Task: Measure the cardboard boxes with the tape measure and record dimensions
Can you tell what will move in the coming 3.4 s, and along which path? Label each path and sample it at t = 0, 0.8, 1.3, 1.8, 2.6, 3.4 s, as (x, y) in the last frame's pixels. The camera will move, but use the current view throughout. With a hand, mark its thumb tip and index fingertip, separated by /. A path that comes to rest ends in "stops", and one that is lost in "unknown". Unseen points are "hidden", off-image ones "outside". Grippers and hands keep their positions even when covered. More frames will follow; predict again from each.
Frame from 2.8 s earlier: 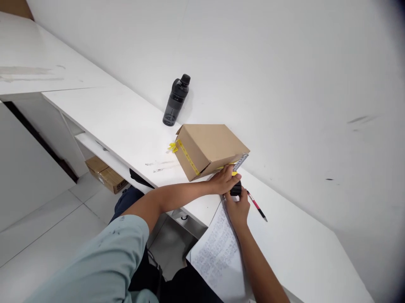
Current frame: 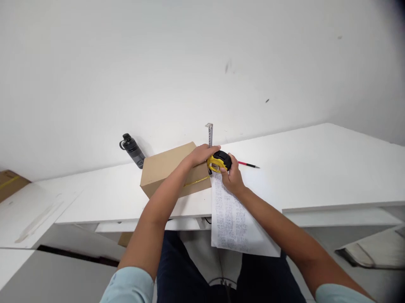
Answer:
yellow and black tape measure: (220, 162) (205, 147) (197, 138) (217, 127) (237, 138) (242, 121)
right hand: (220, 168)/(226, 154) (220, 166)/(233, 149) (200, 129)/(201, 131) (231, 102)/(220, 112) (265, 96)/(234, 119) (265, 89)/(240, 107)

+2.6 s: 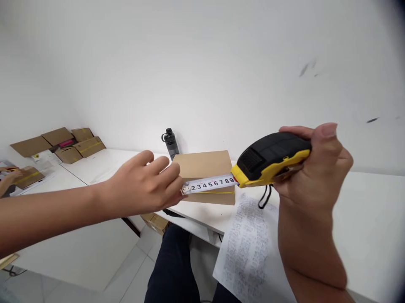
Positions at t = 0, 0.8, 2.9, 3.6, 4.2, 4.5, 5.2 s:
yellow and black tape measure: (272, 160) (294, 140) (288, 146) (246, 151) (245, 152) (244, 153) (241, 147)
left hand: (182, 186)/(170, 189) (128, 153)/(116, 161) (183, 151)/(182, 154) (184, 154)/(183, 155) (184, 155)/(183, 156) (183, 155)/(183, 155) (187, 149)/(189, 149)
right hand: (333, 117)/(280, 136) (353, 103)/(302, 122) unknown

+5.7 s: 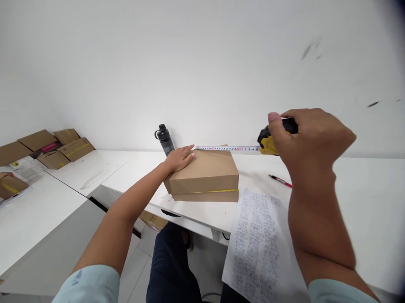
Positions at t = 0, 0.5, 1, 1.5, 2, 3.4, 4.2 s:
yellow and black tape measure: (271, 139) (270, 150) (269, 152) (260, 162) (270, 182) (261, 189) (262, 203)
left hand: (194, 154)/(193, 145) (218, 142)/(217, 150) (211, 147)/(209, 151) (201, 147)/(201, 149) (205, 147)/(208, 147) (210, 146)/(211, 149) (212, 147)/(209, 150)
right hand: (272, 115)/(277, 124) (266, 124)/(276, 124) (257, 126)/(270, 127) (240, 144)/(251, 143) (248, 167)/(259, 157) (226, 169)/(233, 174) (224, 183)/(230, 180)

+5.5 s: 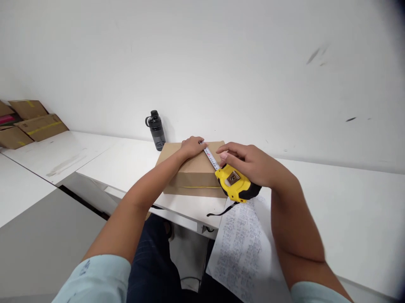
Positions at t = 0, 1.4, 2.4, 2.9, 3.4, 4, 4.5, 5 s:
yellow and black tape measure: (237, 183) (212, 192) (211, 192) (210, 196) (208, 202) (219, 199) (214, 199) (235, 194)
left hand: (206, 144)/(204, 145) (200, 144)/(203, 143) (198, 143)/(203, 143) (199, 143)/(203, 143) (199, 145)/(203, 144) (206, 146)/(209, 143) (208, 142)/(206, 139) (201, 143)/(198, 141)
right hand: (218, 152)/(215, 157) (195, 173)/(195, 170) (195, 173)/(196, 170) (196, 173)/(198, 163) (203, 178)/(211, 175) (243, 182)/(251, 182) (214, 208)/(224, 201) (233, 205)/(240, 192)

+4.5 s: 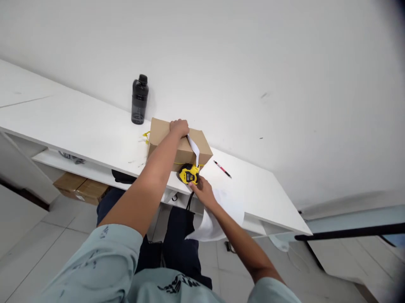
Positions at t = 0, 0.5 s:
yellow and black tape measure: (189, 175) (206, 172)
right hand: (191, 181)/(194, 177) (206, 179)/(209, 170)

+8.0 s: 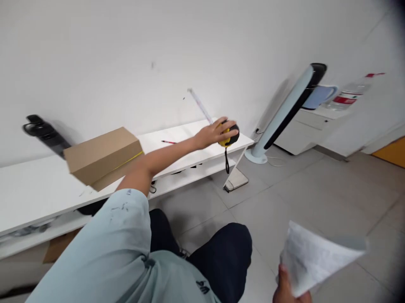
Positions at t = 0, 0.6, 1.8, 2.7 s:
yellow and black tape measure: (228, 133) (38, 155) (110, 152) (108, 152)
handwritten sheet of paper: (316, 257) (168, 161) (167, 169) (167, 169)
red and black pen: (169, 142) (169, 142) (165, 140) (163, 152)
left hand: (218, 133)/(233, 131) (58, 160)/(26, 143) (103, 153)/(114, 148) (105, 154)/(112, 146)
right hand: (279, 268)/(270, 269) (185, 169)/(183, 162) (172, 141)/(174, 142) (169, 150)/(159, 142)

